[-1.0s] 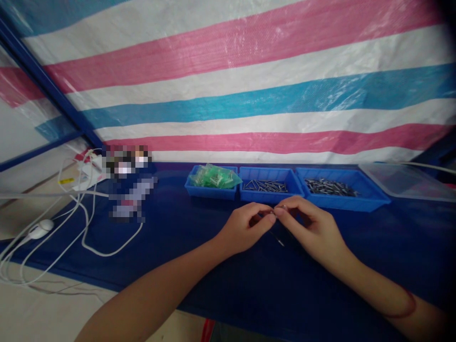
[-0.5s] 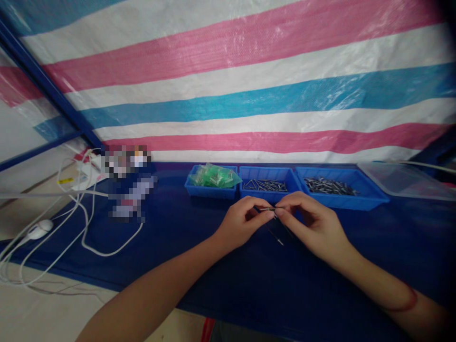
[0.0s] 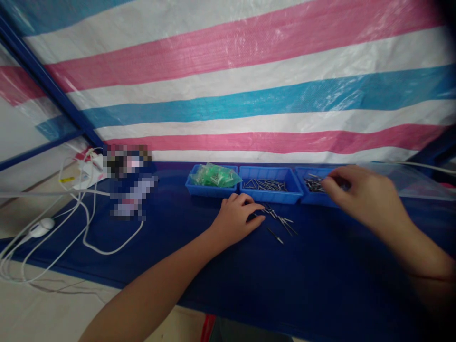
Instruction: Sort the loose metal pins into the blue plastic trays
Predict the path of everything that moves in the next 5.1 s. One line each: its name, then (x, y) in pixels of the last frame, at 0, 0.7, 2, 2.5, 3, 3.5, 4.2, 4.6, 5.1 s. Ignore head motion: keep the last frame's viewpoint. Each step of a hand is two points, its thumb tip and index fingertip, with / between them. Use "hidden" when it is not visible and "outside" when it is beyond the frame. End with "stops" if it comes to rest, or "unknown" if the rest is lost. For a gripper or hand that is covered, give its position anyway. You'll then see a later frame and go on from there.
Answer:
thin metal pin: hidden hidden (270, 207) (272, 207) (300, 184) hidden hidden hidden hidden
left hand: (264, 218)/(265, 210) (265, 209)/(267, 210) (273, 212)/(272, 209) (270, 211)/(271, 207) (273, 225)/(273, 213) (265, 223)/(266, 222) (253, 223)/(252, 215) (246, 223)/(248, 223) (273, 212)/(269, 211)
right hand: (324, 181)/(328, 188) (285, 208)/(284, 210) (272, 217)/(269, 225) (278, 212)/(275, 211) (307, 187)/(308, 189) (323, 180)/(329, 179) (299, 194)/(298, 193) (290, 203)/(289, 202) (274, 216)/(270, 217)

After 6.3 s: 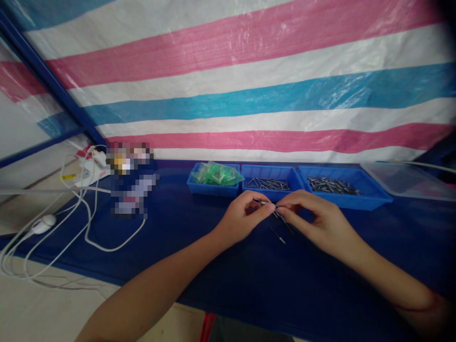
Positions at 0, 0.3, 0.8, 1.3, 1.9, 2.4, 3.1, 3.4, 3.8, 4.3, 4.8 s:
thin metal pin: (267, 203) (313, 173) hidden hidden hidden hidden hidden hidden hidden hidden hidden
thin metal pin: hidden hidden hidden hidden (271, 205) (277, 209) (272, 209) (311, 178) hidden hidden hidden
thin metal pin: hidden hidden hidden hidden hidden hidden hidden hidden hidden (269, 203) (280, 210)
left hand: (274, 208)/(272, 205) (277, 221)/(282, 214) (275, 226)/(279, 225) (272, 224)/(276, 219) (269, 209)/(278, 204) (278, 215)/(281, 211) (278, 214)/(276, 211) (271, 217)/(270, 203) (259, 213)/(262, 210) (265, 208)/(274, 203) (282, 219)/(282, 212)
right hand: (282, 211)/(278, 210) (325, 182)/(323, 183) (338, 176)/(343, 178) (292, 207)/(290, 207) (281, 210)/(278, 203) (283, 207)/(279, 208) (283, 211)/(279, 212) (322, 184)/(322, 188) (339, 178)/(346, 183) (284, 212)/(281, 208) (284, 208)/(283, 210)

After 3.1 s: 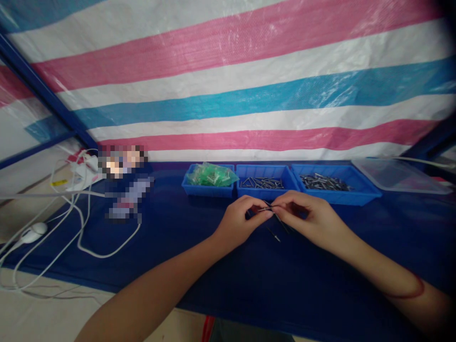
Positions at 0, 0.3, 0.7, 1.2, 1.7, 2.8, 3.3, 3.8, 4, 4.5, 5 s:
thin metal pin: (266, 209) (303, 177) hidden hidden hidden hidden hidden hidden hidden hidden hidden
thin metal pin: hidden hidden hidden (263, 203) (273, 210) (324, 169) hidden hidden hidden hidden hidden
small pile of metal pins: (279, 221) (279, 221) (279, 221) (279, 221) (279, 221) (282, 221) (281, 222) (273, 215) stops
left hand: (271, 214)/(269, 211) (265, 216)/(263, 203) (253, 213)/(256, 210) (259, 208)/(268, 203) (275, 218)/(275, 211) (278, 235)/(283, 227) (279, 235)/(283, 223) (270, 219)/(269, 218) (267, 217)/(268, 217) (263, 214)/(267, 211) (265, 209)/(266, 211)
right hand: (276, 210)/(272, 212) (313, 182)/(314, 186) (329, 175)/(336, 180) (277, 211)/(274, 208) (276, 207)/(276, 210) (331, 176)/(335, 178) (297, 191)/(297, 190) (277, 224)/(272, 213) (275, 222)/(270, 216) (273, 218)/(268, 216) (273, 208)/(271, 209)

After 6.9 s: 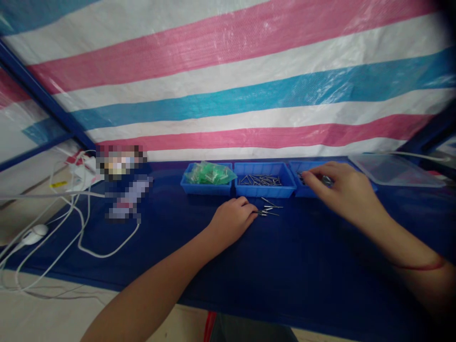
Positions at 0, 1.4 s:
left hand: (257, 215)/(257, 213) (271, 213)/(263, 204)
right hand: (303, 176)/(305, 180) (277, 205)/(274, 207)

